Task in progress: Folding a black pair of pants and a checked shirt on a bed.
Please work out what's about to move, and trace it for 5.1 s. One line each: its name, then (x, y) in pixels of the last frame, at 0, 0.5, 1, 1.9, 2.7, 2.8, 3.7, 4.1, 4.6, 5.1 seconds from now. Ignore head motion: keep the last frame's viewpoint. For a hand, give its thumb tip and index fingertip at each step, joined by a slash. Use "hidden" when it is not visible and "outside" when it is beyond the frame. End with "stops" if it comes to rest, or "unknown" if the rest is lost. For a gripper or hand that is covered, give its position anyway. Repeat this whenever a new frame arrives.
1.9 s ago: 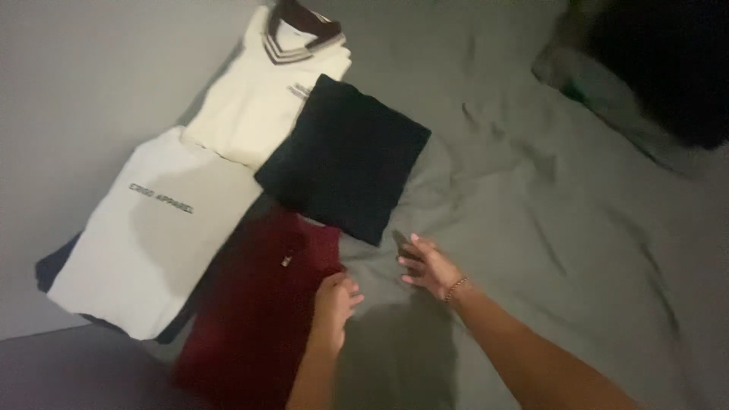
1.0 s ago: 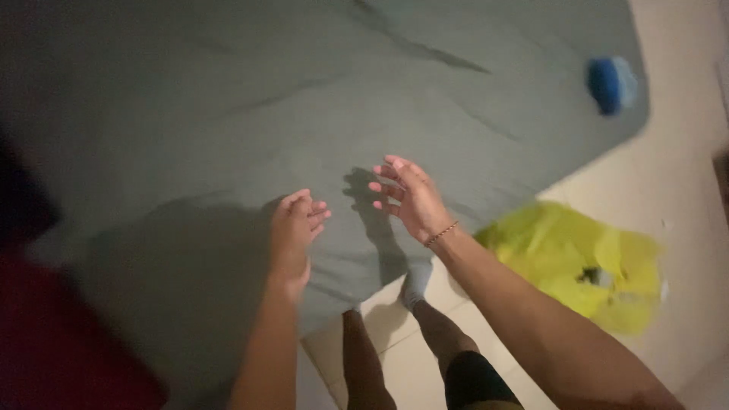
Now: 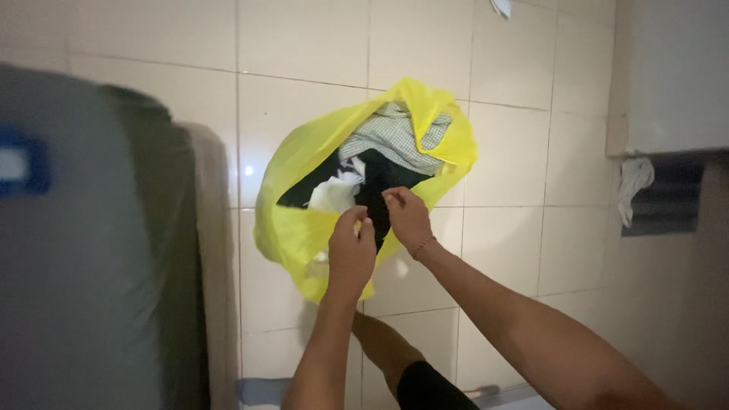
grey and white checked shirt: (393, 139) (393, 139) (390, 131) (362, 126) outside hidden hidden hidden hidden hidden
yellow plastic bag: (359, 188) (378, 167) (358, 174) (346, 162) (314, 219) stops
left hand: (367, 219)/(363, 209) (372, 216)/(363, 207) (368, 200)/(364, 198) (320, 186)/(322, 194) outside/(207, 362) unknown
right hand: (389, 196)/(386, 197) (385, 165)/(384, 159) (394, 170)/(391, 160) (369, 186)/(358, 184) outside/(274, 370) unknown

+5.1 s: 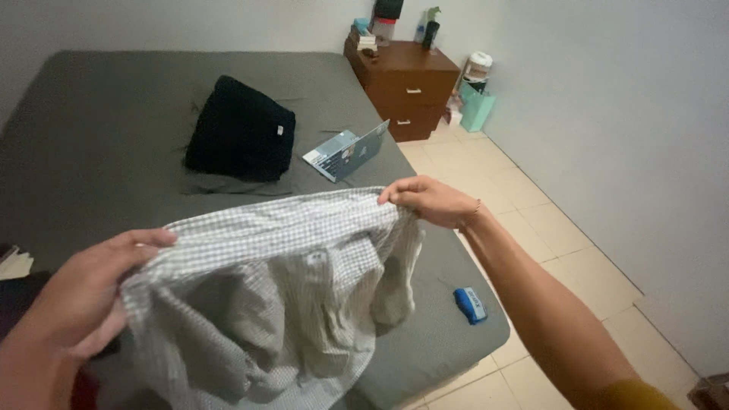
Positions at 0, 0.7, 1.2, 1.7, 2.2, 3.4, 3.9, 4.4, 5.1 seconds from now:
grey and white checked shirt: (279, 296) (307, 279) (300, 265) (310, 304) (307, 283) (323, 273) (326, 276) (333, 290) (331, 289)
left hand: (154, 248)/(178, 242) (187, 248)/(186, 238) (124, 260)/(131, 255) (211, 237)/(199, 238) (245, 319)/(237, 319) (245, 255)/(241, 266) (331, 264)/(321, 258) (326, 269)/(323, 269) (324, 263)/(324, 267)
right hand: (395, 204)/(385, 211) (428, 209)/(420, 200) (456, 183)/(453, 190) (365, 188)/(373, 186) (382, 248)/(386, 248) (372, 207)/(374, 210) (340, 238)/(342, 242) (348, 250)/(354, 254) (333, 261)/(338, 264)

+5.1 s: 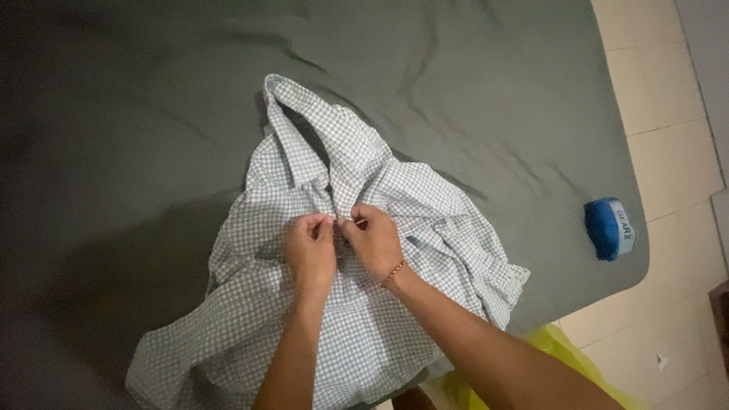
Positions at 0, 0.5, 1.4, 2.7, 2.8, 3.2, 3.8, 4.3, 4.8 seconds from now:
grey and white checked shirt: (342, 268) (335, 263) (333, 264) (350, 252) (349, 249) (356, 238) (349, 236) (369, 235) (365, 232)
left hand: (328, 218)/(327, 219) (324, 220)/(327, 218) (320, 218)/(326, 219) (283, 139)/(279, 141) (271, 135)/(268, 133) (274, 121)/(288, 140) (237, 165)/(222, 149) (284, 198)/(284, 210) (318, 203)/(302, 204)
right hand: (344, 218)/(352, 218) (336, 218)/(334, 226) (329, 220)/(331, 222) (304, 123)/(314, 134) (313, 116)/(321, 131) (368, 86)/(349, 113) (393, 124)/(384, 119) (400, 125)/(408, 129) (412, 127)/(421, 134)

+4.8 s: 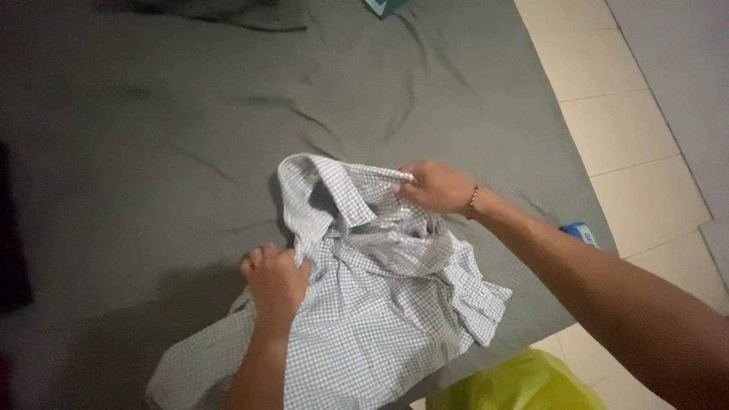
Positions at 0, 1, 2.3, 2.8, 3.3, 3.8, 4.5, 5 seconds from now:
grey and white checked shirt: (353, 290) (297, 141) (362, 283) (331, 238) (299, 234) (316, 237) (311, 223) (313, 225)
right hand: (394, 189)/(403, 194) outside (468, 99)/(475, 119) (419, 379)/(412, 342) (379, 369)/(399, 346) (539, 264)/(535, 258) (453, 324)/(453, 318) (431, 337)/(421, 344)

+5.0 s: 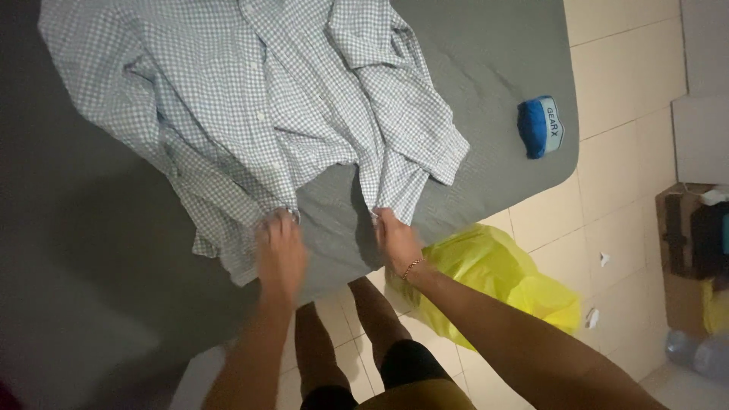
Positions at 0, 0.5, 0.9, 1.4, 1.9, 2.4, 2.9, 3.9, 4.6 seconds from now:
grey and white checked shirt: (268, 102) (273, 108) (271, 110) (276, 113) (276, 119) (287, 126) (285, 130) (282, 132) (287, 112)
left hand: (298, 241)/(288, 219) (279, 251)/(262, 245) (312, 237)/(297, 219) (359, 261)/(356, 262) (345, 223)/(339, 216) (357, 233)/(356, 231) (353, 226)/(354, 222) (347, 222)/(342, 224) (300, 242)/(285, 243)
right hand: (383, 219)/(375, 225) (375, 222)/(380, 217) (391, 227)/(393, 220) (391, 229)/(395, 222) (375, 233)/(377, 237) (368, 232)/(370, 232) (372, 231)/(367, 230) (360, 222)/(359, 226) (376, 231)/(380, 240)

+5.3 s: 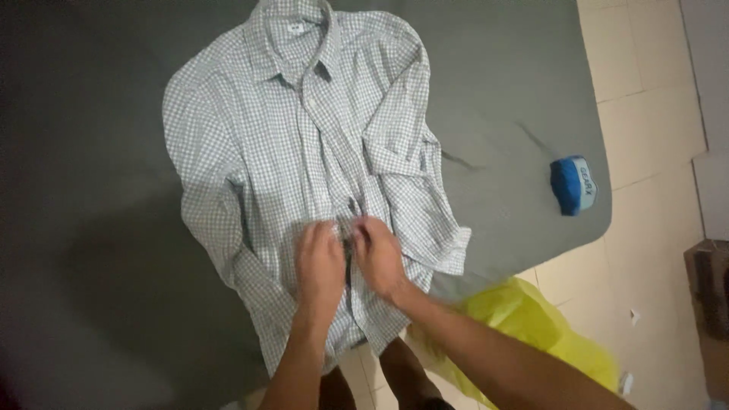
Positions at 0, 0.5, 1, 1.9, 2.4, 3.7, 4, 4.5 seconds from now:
grey and white checked shirt: (313, 188) (309, 187) (300, 174) (305, 185) (300, 180) (305, 170) stops
left hand: (335, 237)/(331, 223) (317, 210)/(310, 208) (331, 200)/(328, 201) (323, 194)/(328, 198) (320, 190)/(322, 198) (327, 252)/(328, 253) (328, 250)/(329, 250) (333, 250)/(334, 250)
right hand: (357, 230)/(355, 223) (352, 202)/(364, 193) (353, 187)/(357, 185) (336, 193)/(337, 195) (329, 187)/(329, 191) (346, 246)/(354, 232) (353, 243)/(352, 226) (342, 249)/(344, 253)

